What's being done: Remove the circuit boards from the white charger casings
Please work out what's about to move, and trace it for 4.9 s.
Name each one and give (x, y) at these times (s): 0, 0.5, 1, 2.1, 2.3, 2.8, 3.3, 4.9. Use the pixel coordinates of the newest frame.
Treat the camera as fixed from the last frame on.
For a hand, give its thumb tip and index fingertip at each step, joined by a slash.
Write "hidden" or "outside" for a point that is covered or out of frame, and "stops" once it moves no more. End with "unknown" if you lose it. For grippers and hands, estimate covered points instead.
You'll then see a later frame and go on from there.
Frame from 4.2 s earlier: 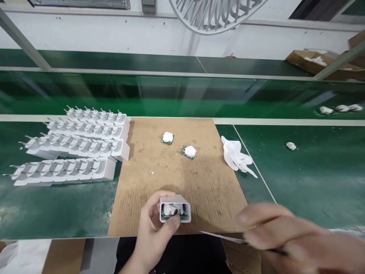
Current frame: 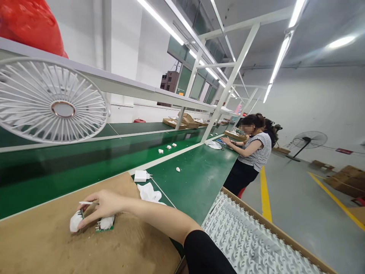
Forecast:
green circuit board with white coating: (76, 222) (108, 253) outside outside outside outside outside outside
metal tweezers: (87, 202) (159, 227) hidden hidden hidden outside outside hidden
right hand: (75, 232)/(79, 213) (139, 252)/(134, 225) outside/(131, 273) outside outside outside outside outside

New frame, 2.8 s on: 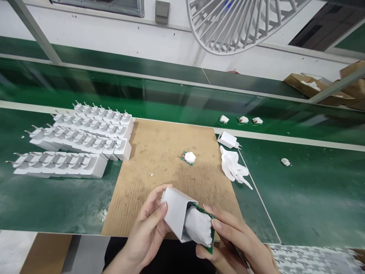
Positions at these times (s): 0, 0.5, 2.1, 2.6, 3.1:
right hand: (205, 241)/(211, 218) (200, 239)/(206, 218) (203, 243)/(205, 223) (208, 243)/(212, 224) (202, 238)/(203, 220)

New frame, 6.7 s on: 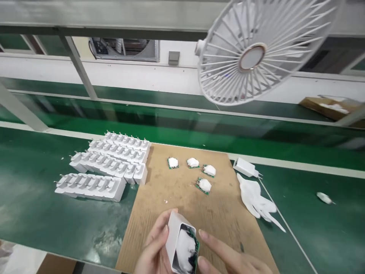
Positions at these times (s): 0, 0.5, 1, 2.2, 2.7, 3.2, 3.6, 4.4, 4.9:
white charger casing: (180, 242) (190, 266) (190, 269) outside outside outside (193, 260) (191, 263) (194, 256)
green circuit board with white coating: hidden hidden hidden outside outside outside outside outside (195, 265)
left hand: (170, 223)/(172, 210) (178, 245)/(181, 229) (179, 240)/(182, 228) outside/(198, 248) outside outside/(184, 266) outside/(184, 223) outside/(183, 225) (179, 269)/(186, 226)

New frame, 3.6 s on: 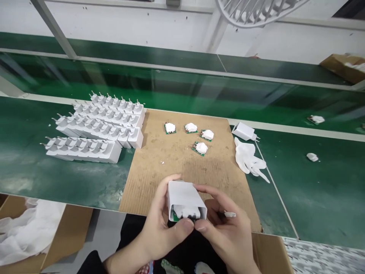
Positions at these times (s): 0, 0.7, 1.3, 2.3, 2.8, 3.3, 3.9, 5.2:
white charger casing: (186, 202) (184, 204) (187, 199) (183, 201) (193, 209) (194, 207) (185, 198) (185, 200)
green circuit board with white coating: (186, 213) (184, 215) (188, 205) (183, 212) (196, 226) (195, 214) (184, 204) (185, 206)
metal tweezers: (230, 215) (228, 218) (227, 211) (236, 229) (232, 218) (233, 213) (222, 210) (268, 231)
left hand: (193, 217)/(180, 176) (182, 234)/(178, 177) (172, 208)/(181, 179) (167, 207)/(170, 175) unknown
right hand: (194, 222)/(194, 189) (191, 231)/(193, 186) (191, 211)/(193, 186) (202, 219)/(206, 185) (199, 236)/(198, 192) (204, 223)/(199, 191) (189, 212)/(190, 186) outside/(280, 240)

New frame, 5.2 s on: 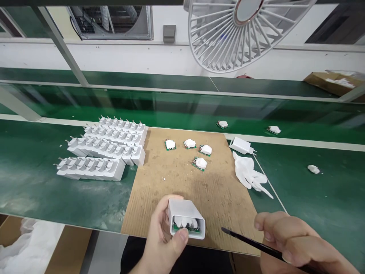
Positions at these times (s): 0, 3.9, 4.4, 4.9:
white charger casing: (186, 218) (210, 217) hidden hidden
white charger casing: (117, 170) (134, 210) (147, 206) (142, 179)
green circuit board with white coating: (186, 225) (211, 222) hidden hidden
metal tweezers: (265, 248) (247, 246) hidden hidden
left hand: (187, 228)/(183, 201) (131, 212)/(146, 184) (135, 215)/(154, 182) (137, 188)/(143, 170)
right hand: outside/(278, 259) (222, 222)/(211, 203) unknown

